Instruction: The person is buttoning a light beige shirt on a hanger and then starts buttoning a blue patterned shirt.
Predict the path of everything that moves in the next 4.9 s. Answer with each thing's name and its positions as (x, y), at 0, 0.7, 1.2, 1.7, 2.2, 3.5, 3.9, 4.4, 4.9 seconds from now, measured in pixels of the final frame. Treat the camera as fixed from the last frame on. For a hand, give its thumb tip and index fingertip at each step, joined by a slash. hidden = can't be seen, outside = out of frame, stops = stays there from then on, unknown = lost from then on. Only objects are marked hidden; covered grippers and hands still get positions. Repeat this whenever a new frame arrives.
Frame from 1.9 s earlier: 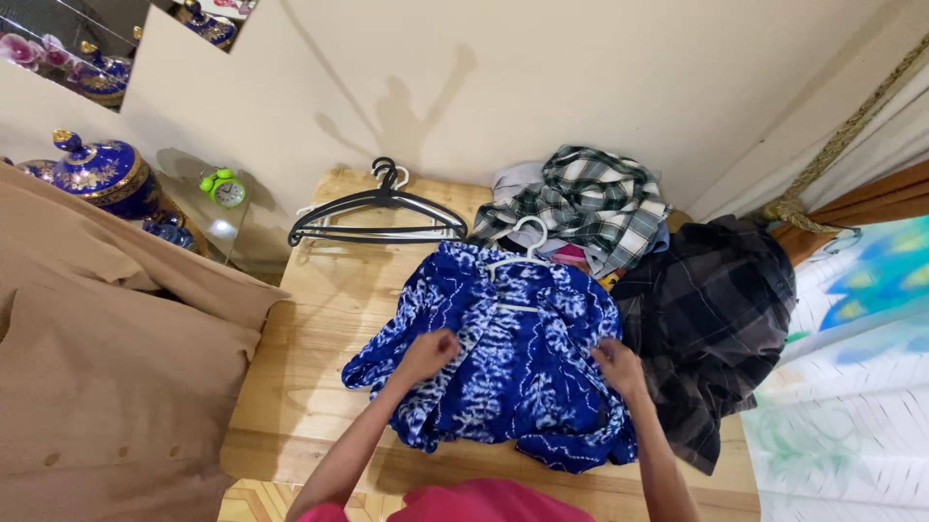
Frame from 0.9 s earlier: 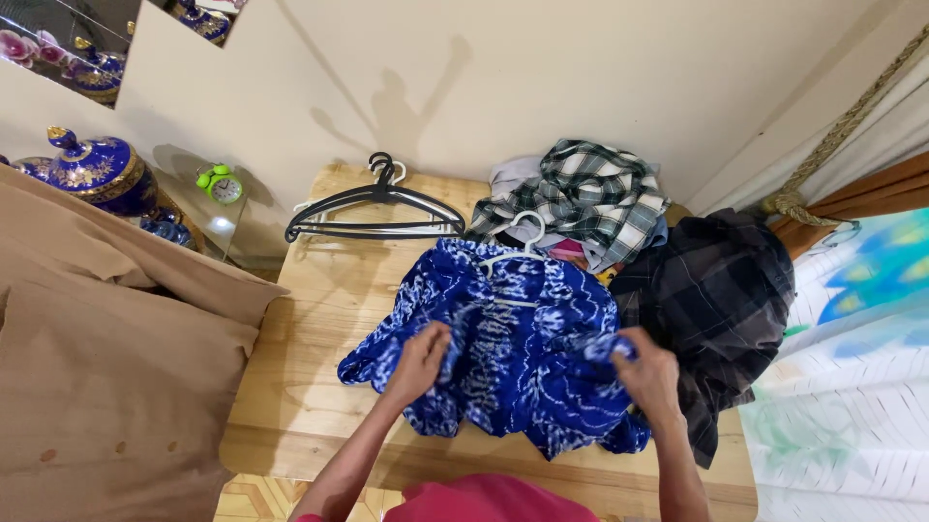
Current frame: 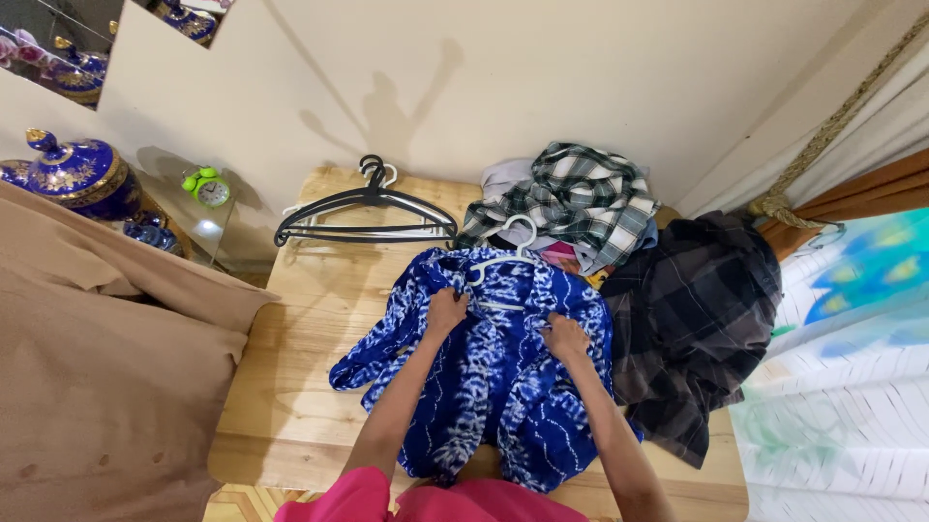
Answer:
blue and white patterned shirt: (493, 360) (502, 328) stops
left hand: (468, 293)/(459, 304) (494, 246)/(488, 230) (469, 366)/(471, 341) (482, 373)/(482, 368) (487, 416)/(472, 378) (461, 363)/(457, 369) (436, 341)/(436, 343) (448, 348)/(436, 339) (430, 371)/(422, 363)
right hand: (542, 331)/(553, 321) (555, 270)/(566, 244) (521, 375)/(531, 372) (549, 357)/(555, 353) (510, 403)/(524, 395) (502, 411)/(514, 383) (517, 408)/(523, 400) (563, 366)/(556, 355) (518, 382)/(520, 381)

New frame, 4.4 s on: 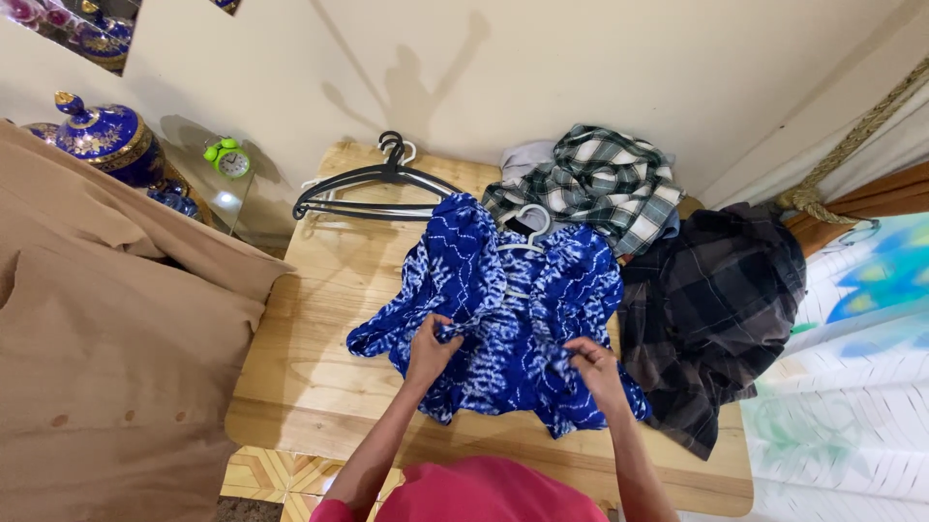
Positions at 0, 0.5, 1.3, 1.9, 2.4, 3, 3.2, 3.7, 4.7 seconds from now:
left hand: (459, 335)/(446, 325) (439, 357)/(432, 349) (460, 322)/(462, 328) (456, 356)/(445, 338) (469, 342)/(458, 352) (494, 321)/(486, 322) (496, 323)/(492, 319) (498, 317)/(497, 316) (443, 256)/(439, 263)
right hand: (574, 358)/(567, 347) (527, 372)/(529, 371) (531, 371)/(534, 372) (547, 361)/(541, 349) (549, 353)/(541, 346) (565, 333)/(561, 325) (567, 321)/(559, 319) (535, 354)/(538, 356) (518, 348)/(523, 344)

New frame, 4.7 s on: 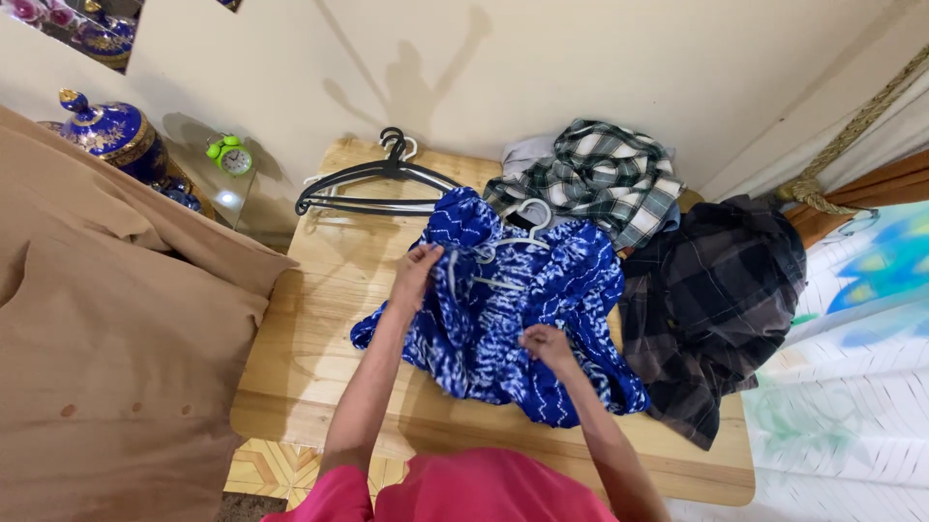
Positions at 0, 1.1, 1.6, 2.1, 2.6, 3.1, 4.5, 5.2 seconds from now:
left hand: (443, 250)/(439, 257) (483, 329)/(478, 325) (480, 328)/(473, 324) (478, 327)/(471, 324) (480, 326)/(474, 323) (479, 326)/(473, 322) (482, 317)/(474, 319) (515, 315)/(509, 317)
right hand: (519, 341)/(523, 338) (543, 344)/(538, 336) (533, 346)/(538, 342) (530, 347)/(533, 341) (531, 346)/(534, 340) (528, 347)/(532, 341) (524, 334)/(533, 333) (525, 321)/(534, 316)

